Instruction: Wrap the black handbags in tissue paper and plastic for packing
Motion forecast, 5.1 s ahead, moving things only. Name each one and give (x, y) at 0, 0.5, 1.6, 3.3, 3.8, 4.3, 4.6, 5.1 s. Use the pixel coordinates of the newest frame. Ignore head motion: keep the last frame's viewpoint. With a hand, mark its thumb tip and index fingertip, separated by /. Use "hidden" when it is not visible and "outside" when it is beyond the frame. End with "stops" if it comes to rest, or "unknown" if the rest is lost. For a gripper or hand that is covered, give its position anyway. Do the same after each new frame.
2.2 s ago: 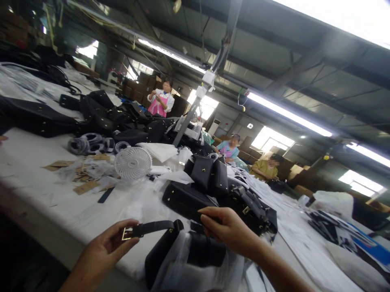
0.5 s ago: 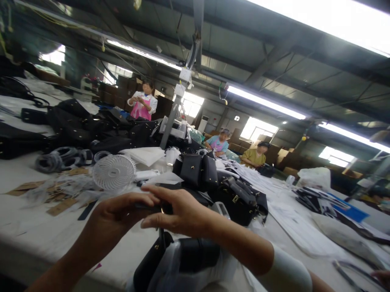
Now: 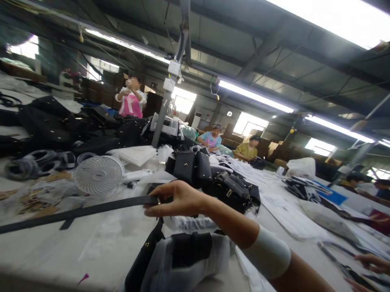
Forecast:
black handbag with buckled strap, partly wrapped in tissue: (180, 256) (176, 251) (191, 245) (209, 253) (207, 251) (205, 250) (203, 252) (204, 254)
right hand: (144, 217)/(144, 210) (137, 233)/(136, 212) (168, 238)/(166, 202) (173, 213)/(173, 191) unknown

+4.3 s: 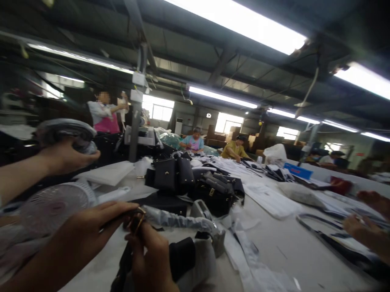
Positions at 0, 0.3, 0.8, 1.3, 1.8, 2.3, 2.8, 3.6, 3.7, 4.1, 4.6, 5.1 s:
black handbag with buckled strap, partly wrapped in tissue: (178, 260) (174, 263) (176, 265) (175, 266) (179, 266) (181, 261) (183, 261) (170, 260) (170, 258) (150, 257) (143, 255) (132, 260)
left hand: (126, 218)/(133, 209) (134, 209)/(138, 207) (130, 205)/(132, 202) (131, 210)/(128, 212) (130, 221)/(134, 216) unknown
right hand: (131, 238)/(126, 227) (129, 237)/(121, 237) (131, 232)/(125, 247) (127, 233)/(121, 253) (131, 231)/(124, 254) (131, 239)/(126, 241) (131, 246)/(130, 241) (216, 208)/(200, 195) (218, 210)/(202, 196) (160, 224)/(149, 209) (147, 220)/(134, 210) (117, 229)/(110, 215)

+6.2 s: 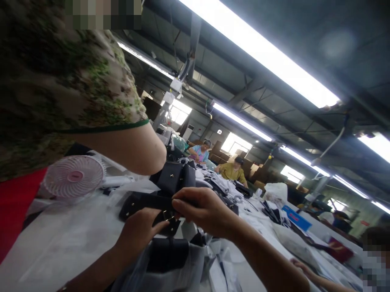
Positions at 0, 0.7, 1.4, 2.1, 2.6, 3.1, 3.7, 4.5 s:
black handbag with buckled strap, partly wrapped in tissue: (163, 260) (163, 259) (163, 261) (153, 261) (144, 264) (146, 260) (146, 256) (149, 245)
left hand: (166, 220)/(162, 224) (164, 222)/(164, 213) (150, 225)/(152, 216) unknown
right hand: (173, 203)/(169, 209) (182, 208)/(177, 211) (155, 235)/(156, 217) (159, 219)/(155, 207) (125, 232)/(119, 214) (130, 220)/(129, 227) (157, 220)/(155, 236) (161, 184)/(159, 172)

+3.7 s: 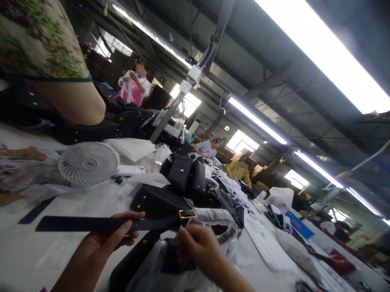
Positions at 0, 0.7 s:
black handbag with buckled strap, partly wrapped in tissue: (166, 264) (175, 260)
left hand: (133, 221)/(137, 216) (171, 203)/(173, 199)
right hand: (177, 225)/(172, 239) (191, 191)/(187, 175)

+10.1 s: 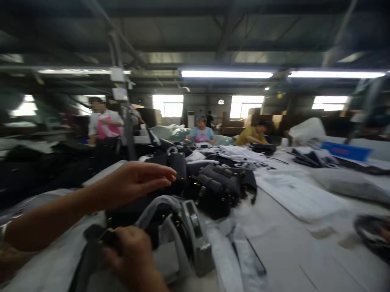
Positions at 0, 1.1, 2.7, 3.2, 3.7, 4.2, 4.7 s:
black handbag with buckled strap, partly wrapped in tissue: (131, 243) outside hidden hidden (41, 289) outside outside
left hand: (167, 183)/(173, 176) (14, 277)/(52, 260) unknown
right hand: (97, 262)/(108, 243) (51, 255)/(53, 239) outside (0, 291)/(28, 257) (59, 260)/(62, 244) (40, 276)/(41, 262) (31, 257)/(34, 245)

